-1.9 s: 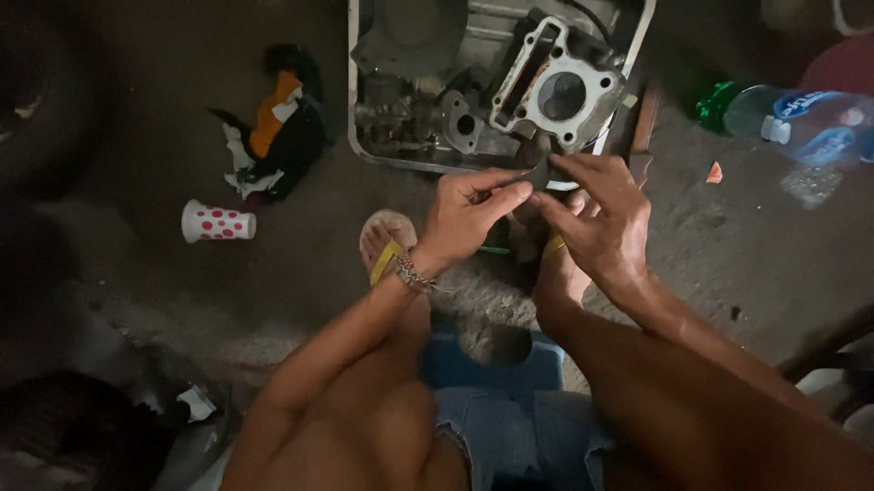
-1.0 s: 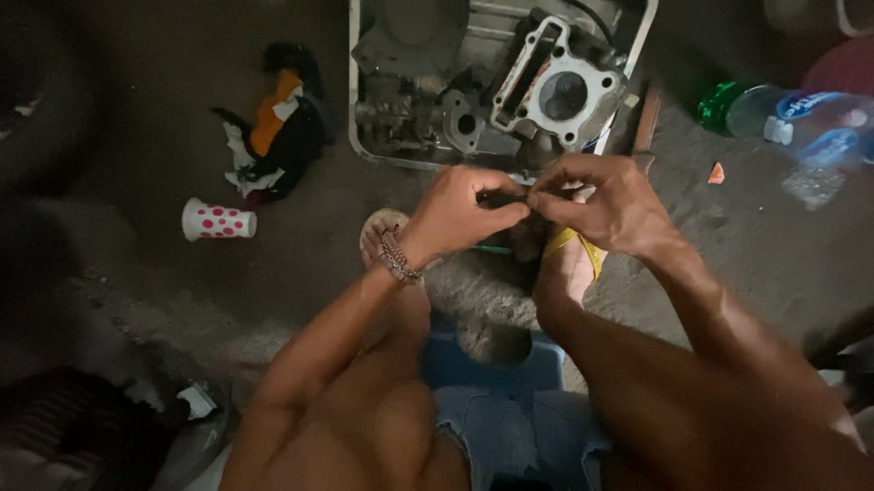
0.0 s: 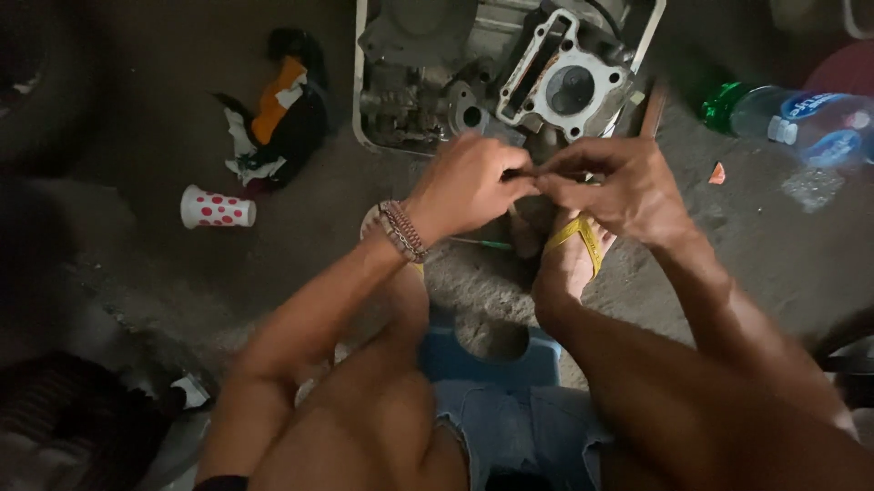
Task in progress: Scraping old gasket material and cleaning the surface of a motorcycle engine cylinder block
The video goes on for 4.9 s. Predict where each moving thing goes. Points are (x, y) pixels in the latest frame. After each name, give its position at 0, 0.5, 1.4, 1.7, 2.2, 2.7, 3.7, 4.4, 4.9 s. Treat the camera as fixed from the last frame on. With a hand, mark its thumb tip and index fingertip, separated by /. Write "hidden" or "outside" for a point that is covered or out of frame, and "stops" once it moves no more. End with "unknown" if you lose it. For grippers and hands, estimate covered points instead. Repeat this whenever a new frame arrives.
dark sandpaper sheet: (533, 170) (536, 165) (546, 151) (547, 147) (557, 135) (556, 145) (674, 53) hidden hidden
narrow dark sandpaper strip: hidden hidden hidden hidden hidden hidden (508, 120) (422, 122) (437, 109)
left hand: (538, 193)/(525, 190) (546, 176)/(530, 183) (535, 161)/(528, 142) (534, 169)/(525, 161) (536, 154)/(532, 146) (534, 161)/(523, 160) (525, 125)/(525, 122) (460, 127)/(450, 117) (481, 120)/(468, 107)
right hand: (539, 184)/(539, 179) (540, 164)/(542, 164) (549, 137)/(550, 134) (531, 159)/(538, 149) (548, 159)/(577, 168) (543, 169)/(567, 176) (606, 75)/(609, 110) outside (506, 75)/(511, 51)

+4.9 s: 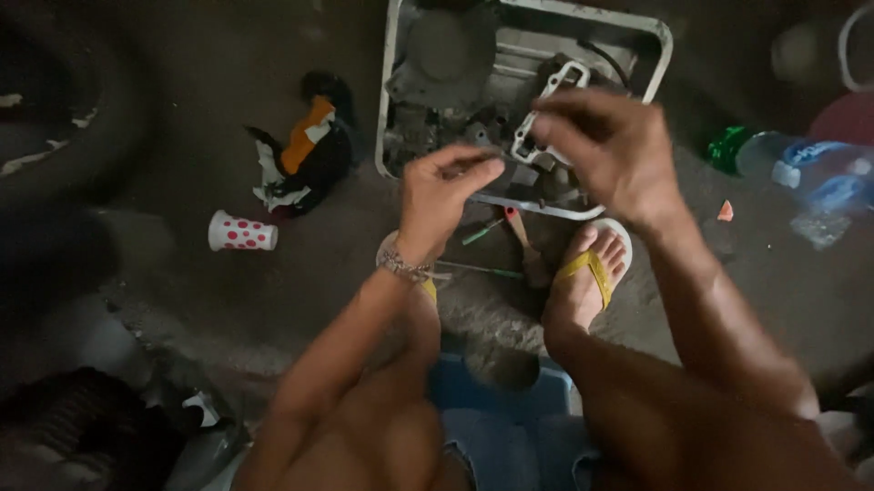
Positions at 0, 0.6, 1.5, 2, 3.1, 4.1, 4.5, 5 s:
narrow dark sandpaper strip: (475, 161) (514, 217) (515, 201) (464, 280) stops
small tan sandpaper piece: hidden hidden (546, 210) (610, 150) hidden hidden hidden (547, 73)
left hand: (504, 160)/(492, 147) (538, 220)/(526, 212) (537, 217)/(522, 179) (526, 327)/(559, 307) (532, 168)/(503, 106) (530, 167)/(497, 102) stops
right hand: (530, 123)/(535, 101) (538, 223)/(542, 214) (539, 223)/(549, 204) (593, 152)/(611, 146) (529, 101)/(534, 92) (540, 74)/(550, 64) (518, 98)/(527, 90) (529, 93)/(540, 79)

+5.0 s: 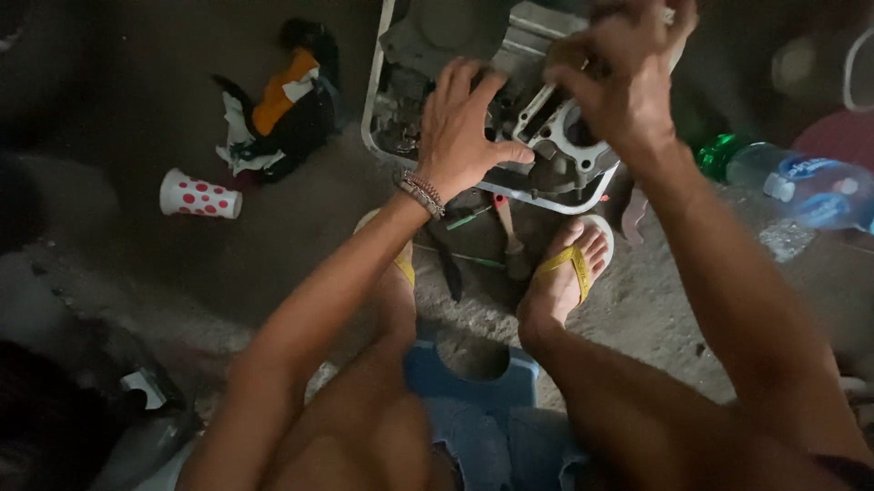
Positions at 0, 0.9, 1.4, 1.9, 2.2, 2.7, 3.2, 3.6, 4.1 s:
small tan sandpaper piece: (565, 55) (572, 81) hidden hidden hidden hidden hidden hidden (586, 64)
right hand: (544, 74)/(558, 60) (532, 91)/(562, 79) (553, 89)/(557, 94) (535, 97)/(559, 92) (546, 86)/(567, 90) (544, 83)/(565, 80) (602, 39)/(634, 37) (562, 63)/(588, 72) (554, 77)/(583, 75)

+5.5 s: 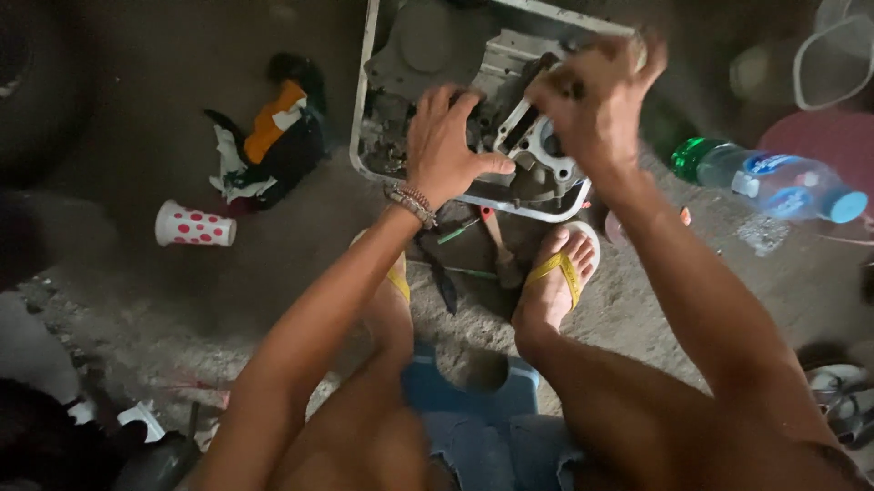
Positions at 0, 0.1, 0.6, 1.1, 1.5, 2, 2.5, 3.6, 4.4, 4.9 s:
small tan sandpaper piece: (557, 82) (574, 58) (564, 72) hidden hidden hidden hidden (569, 57) (573, 60) (569, 69)
right hand: (551, 74)/(568, 70) (558, 72)/(569, 68) (553, 66)/(571, 68) (553, 55)/(568, 19) (554, 68)/(568, 52) (536, 95)/(552, 78) (545, 83)/(553, 73) (556, 64)/(575, 49) (554, 71)/(582, 54) (573, 63)/(578, 40)

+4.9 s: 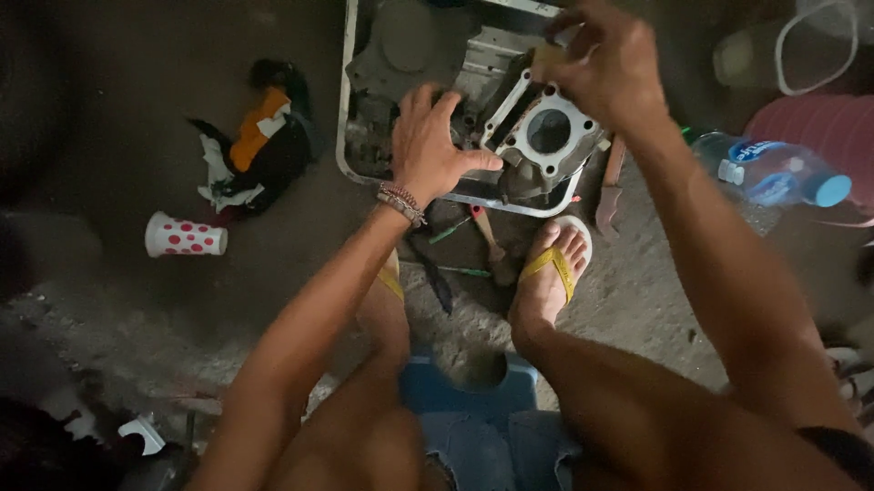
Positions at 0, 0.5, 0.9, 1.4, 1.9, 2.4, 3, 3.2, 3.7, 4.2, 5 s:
small tan sandpaper piece: (549, 60) (558, 50) (567, 45) (569, 47) (577, 57) (587, 68) (577, 72) (581, 85) (596, 94) (554, 197) (558, 196)
left hand: (502, 157)/(458, 95) (502, 156)/(459, 96) (499, 157)/(461, 91) (502, 155)/(461, 90) (501, 154)/(458, 87) (501, 155)/(459, 89) (500, 153)/(459, 88) (503, 155)/(456, 80) (503, 152)/(462, 72) (555, 195)/(543, 151) (541, 197)/(532, 155)
right hand: (552, 55)/(557, 31) (550, 55)/(566, 31) (558, 50)/(575, 40) (560, 46)/(580, 43) (558, 52)/(578, 49) (575, 69)/(596, 44) (562, 69)/(595, 50) (570, 84)/(596, 69) (610, 82)/(617, 59) (558, 197)/(573, 150) (553, 201)/(569, 179)

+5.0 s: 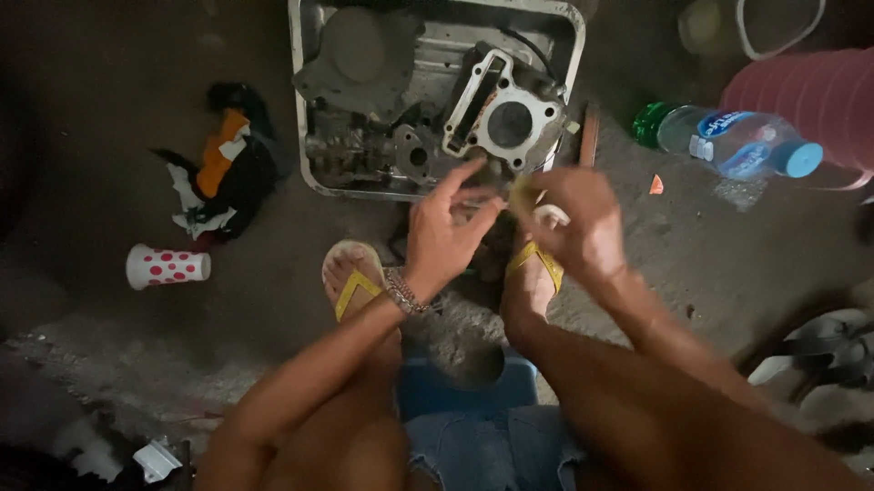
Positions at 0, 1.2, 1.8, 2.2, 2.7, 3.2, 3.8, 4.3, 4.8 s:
small tan sandpaper piece: (520, 198) (547, 139) (546, 140) (544, 139) (555, 130) (563, 108) (558, 107) stops
left hand: (497, 204)/(486, 162) (474, 189)/(475, 156) (474, 195)/(477, 155) stops
right hand: (517, 203)/(529, 180) (544, 153)/(551, 127) (547, 147)/(552, 122) (546, 151)/(548, 127) (559, 138)/(567, 112) (553, 125)/(555, 105) (554, 125)/(552, 109) (553, 124)/(554, 111) (543, 114)/(546, 101)

